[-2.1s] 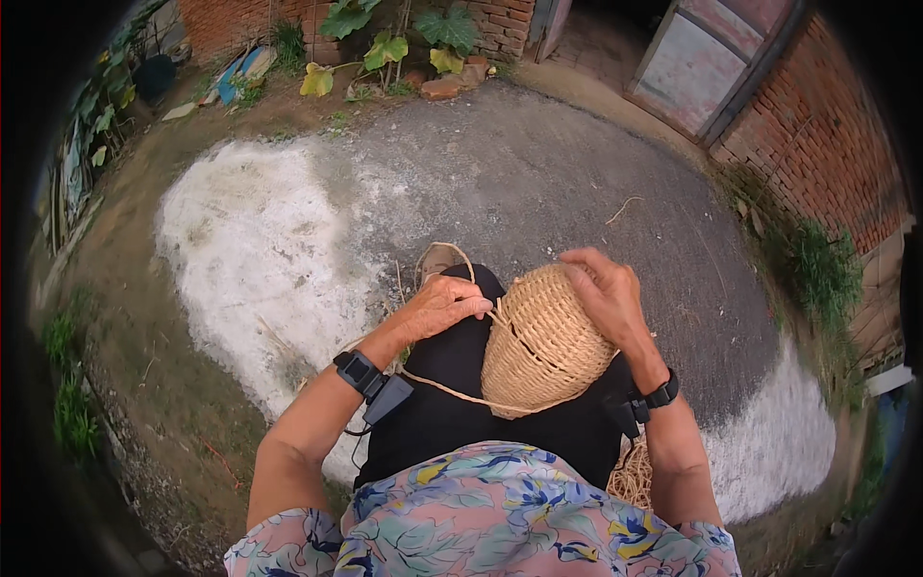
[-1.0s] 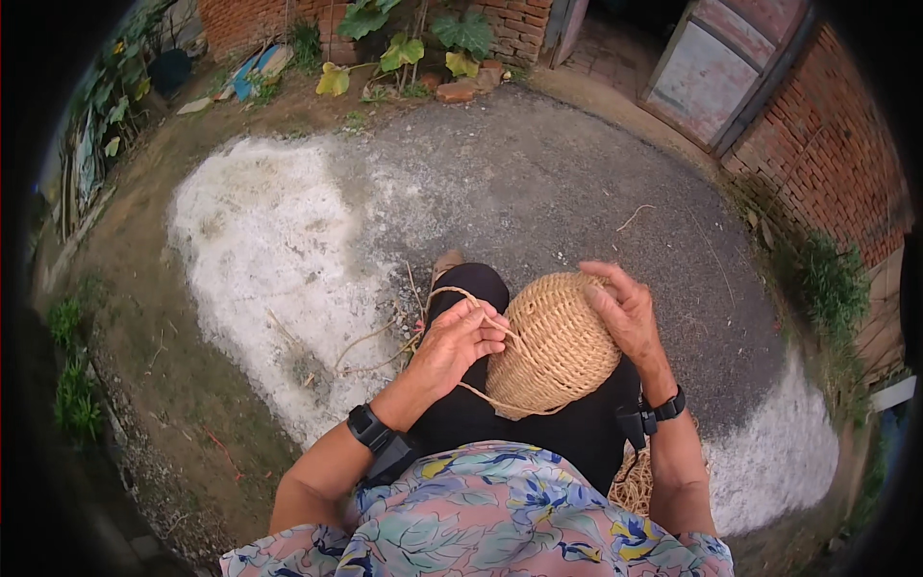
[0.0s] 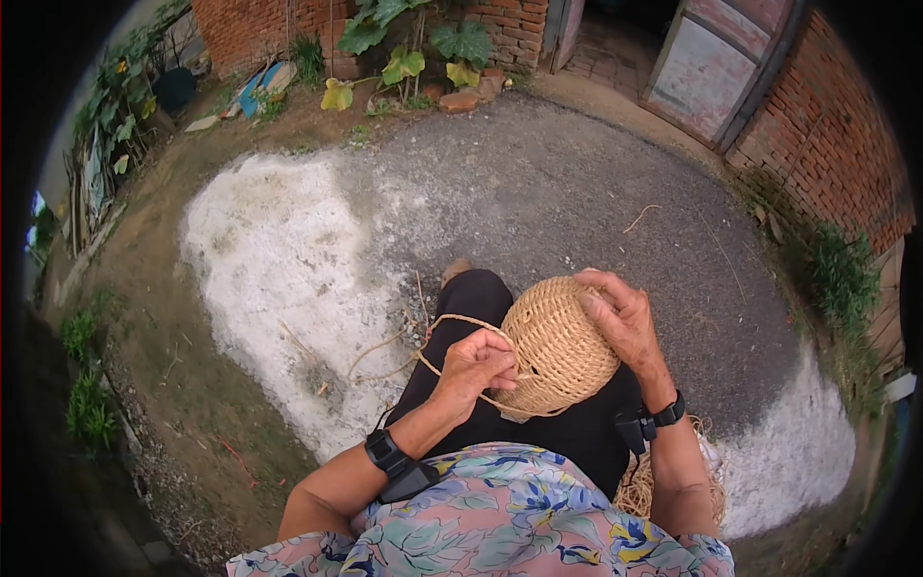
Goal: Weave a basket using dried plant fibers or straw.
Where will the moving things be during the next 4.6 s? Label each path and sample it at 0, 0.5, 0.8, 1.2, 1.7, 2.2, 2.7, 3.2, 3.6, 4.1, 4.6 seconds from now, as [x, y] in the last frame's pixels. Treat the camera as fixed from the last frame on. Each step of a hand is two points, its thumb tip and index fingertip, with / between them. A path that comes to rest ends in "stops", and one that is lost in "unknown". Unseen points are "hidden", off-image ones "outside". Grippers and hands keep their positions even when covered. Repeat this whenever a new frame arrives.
twisted straw cord: [459, 317] [464, 312] [456, 326] [458, 332] [457, 326] [460, 318] [461, 326] [464, 312] [457, 328] [444, 372] [449, 377]
left hand: [512, 353]/[510, 350] [509, 356]/[507, 352] [512, 374]/[509, 366] [520, 364]/[519, 357] [516, 357]/[511, 349] [507, 349]/[503, 341] [524, 360]/[511, 369] [522, 355]/[518, 353] [515, 351]/[511, 352] [474, 353]/[459, 361] [474, 329]/[484, 316]

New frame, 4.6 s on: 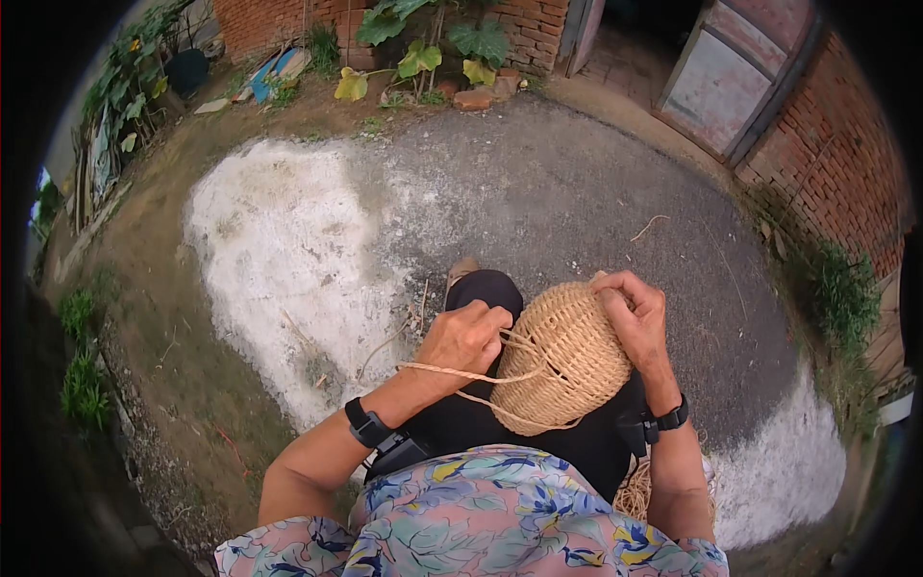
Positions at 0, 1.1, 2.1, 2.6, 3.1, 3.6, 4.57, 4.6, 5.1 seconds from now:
twisted straw cord: [459, 374] [455, 403] [452, 408] [455, 419] [457, 412] [476, 392] [479, 434] [467, 443] [463, 301]
left hand: [486, 326]/[497, 314] [526, 336]/[527, 337] [532, 354]/[526, 336] [534, 359]/[529, 339] [529, 349]/[523, 341] [551, 361]/[545, 360] [519, 342]/[521, 337] [523, 333]/[527, 324] [440, 291]/[441, 274]
right hand: [609, 294]/[600, 289] [625, 305]/[617, 300] [630, 326]/[622, 319] [630, 328]/[622, 322] [622, 327]/[616, 322] [611, 299]/[605, 287] [594, 284]/[589, 274] [593, 284]/[587, 274] [599, 287]/[592, 282]

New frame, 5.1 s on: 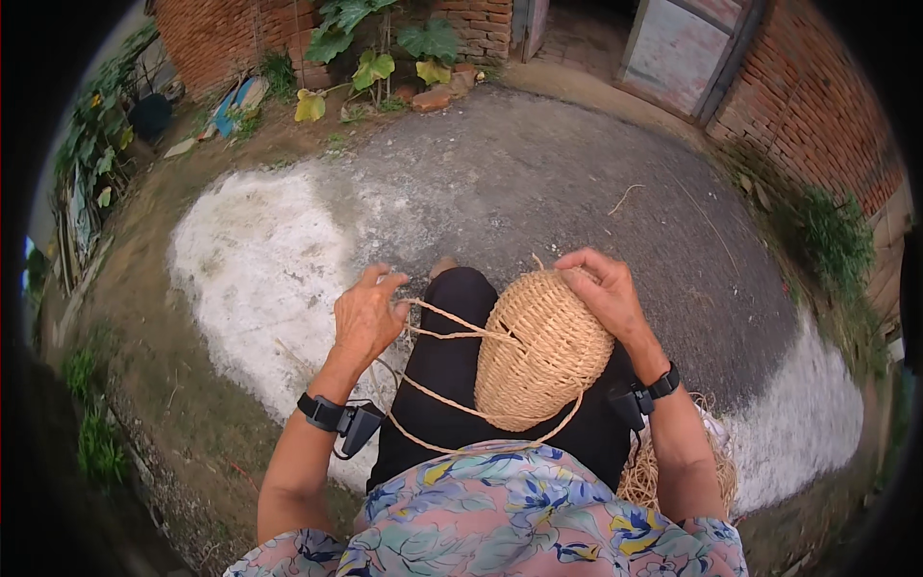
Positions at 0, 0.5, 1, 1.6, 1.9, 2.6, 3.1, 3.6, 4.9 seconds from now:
woven straw basket: [542, 349] [539, 347] [542, 348] [545, 349] [546, 349] [541, 345] [539, 336] [541, 334] [545, 323]
twisted straw cord: [433, 309] [444, 362] [440, 321] [346, 302] [372, 381] [450, 310] [328, 319] [435, 393] [426, 384]
left hand: [409, 303]/[407, 286] [483, 346]/[488, 338] [423, 297]/[425, 285] [233, 286]/[227, 290] [311, 301]/[319, 286] [470, 306]/[464, 309] [255, 343]/[255, 342] [504, 340]/[508, 338] [502, 336]/[502, 329]
right hand: [565, 275]/[558, 270] [565, 274]/[558, 269] [566, 275]/[560, 271] [567, 274]/[560, 272] [567, 273]/[561, 265] [561, 265]/[559, 254] [582, 274]/[584, 245] [584, 282]/[585, 257] [585, 274]/[587, 252]

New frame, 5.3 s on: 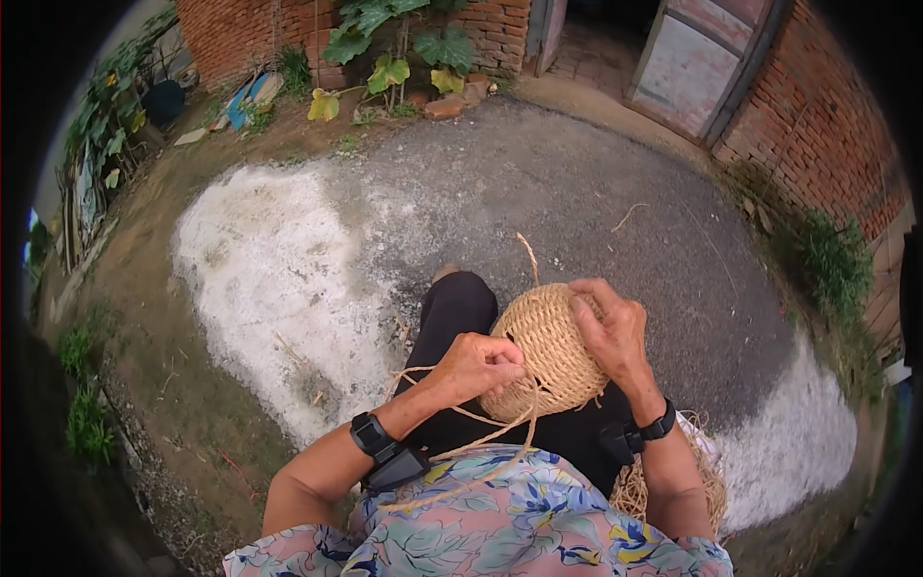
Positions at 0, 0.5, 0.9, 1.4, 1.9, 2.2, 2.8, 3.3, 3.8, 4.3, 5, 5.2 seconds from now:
twisted straw cord: [490, 436] [519, 390] [526, 389] [527, 389] [526, 390] [522, 392] [572, 404] [402, 322] [487, 351] [424, 314] [447, 292] [503, 325]
left hand: [522, 371]/[518, 371] [485, 332]/[489, 332] [505, 339]/[501, 340] [506, 342]/[500, 333] [501, 348]/[500, 334] [501, 339]/[498, 333] [533, 368]/[527, 377] [297, 277]/[293, 273] [472, 344]/[460, 346] [388, 283]/[372, 290] [435, 299]/[438, 306] [499, 324]/[503, 330]

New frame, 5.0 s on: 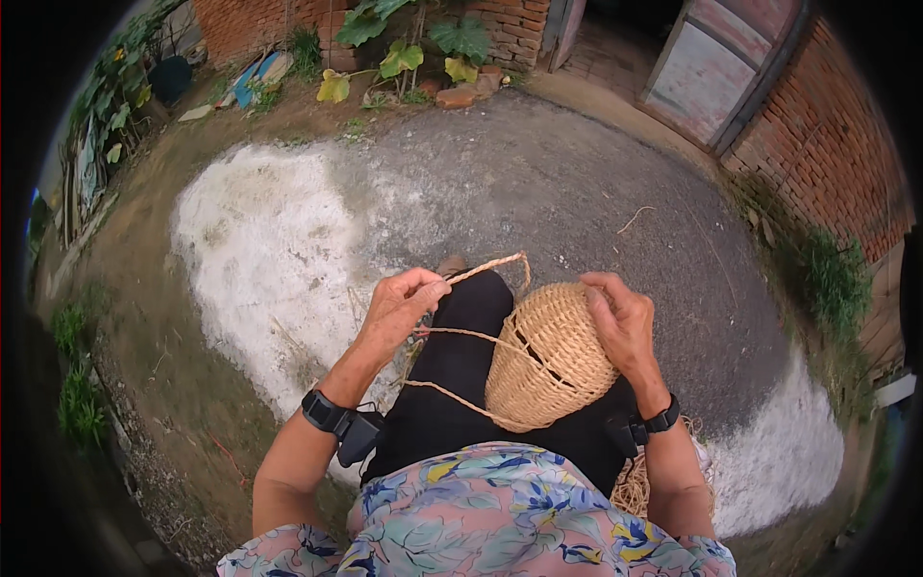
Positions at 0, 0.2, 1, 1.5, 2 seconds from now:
woven straw basket: [552, 356] [550, 354] [554, 344] [561, 336] [574, 338]
twisted straw cord: [454, 280] [511, 317] [511, 327] [462, 360] [421, 353]
left hand: [441, 287]/[443, 295] [508, 317]/[511, 323] [509, 330]/[510, 334] [518, 339]/[509, 333] [521, 353]/[513, 352]
right hand: [592, 293]/[587, 281] [592, 291]/[587, 279] [600, 295]/[595, 283] [605, 296]/[600, 286] [612, 324]/[618, 300]

